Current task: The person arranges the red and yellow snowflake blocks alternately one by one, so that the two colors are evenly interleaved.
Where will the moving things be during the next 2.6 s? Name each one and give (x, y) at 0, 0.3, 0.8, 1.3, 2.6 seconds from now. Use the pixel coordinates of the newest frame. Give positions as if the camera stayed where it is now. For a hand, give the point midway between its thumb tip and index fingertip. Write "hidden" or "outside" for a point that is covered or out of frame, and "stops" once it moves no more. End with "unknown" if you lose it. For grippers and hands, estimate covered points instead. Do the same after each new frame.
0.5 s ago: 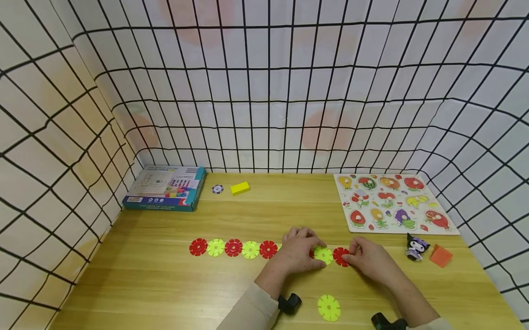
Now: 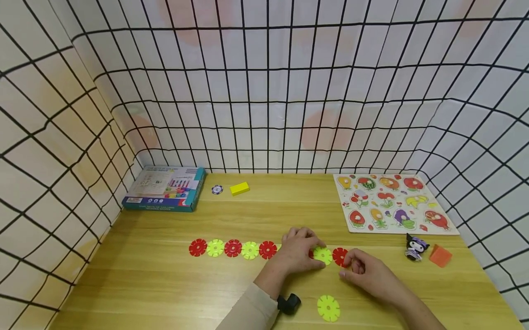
yellow snowflake block: (328, 308) (328, 308) (334, 316) (348, 324) (361, 259)
left hand: (329, 255) (331, 254) (346, 256) stops
right hand: (345, 269) (334, 297) (334, 313) (349, 314) (364, 254)

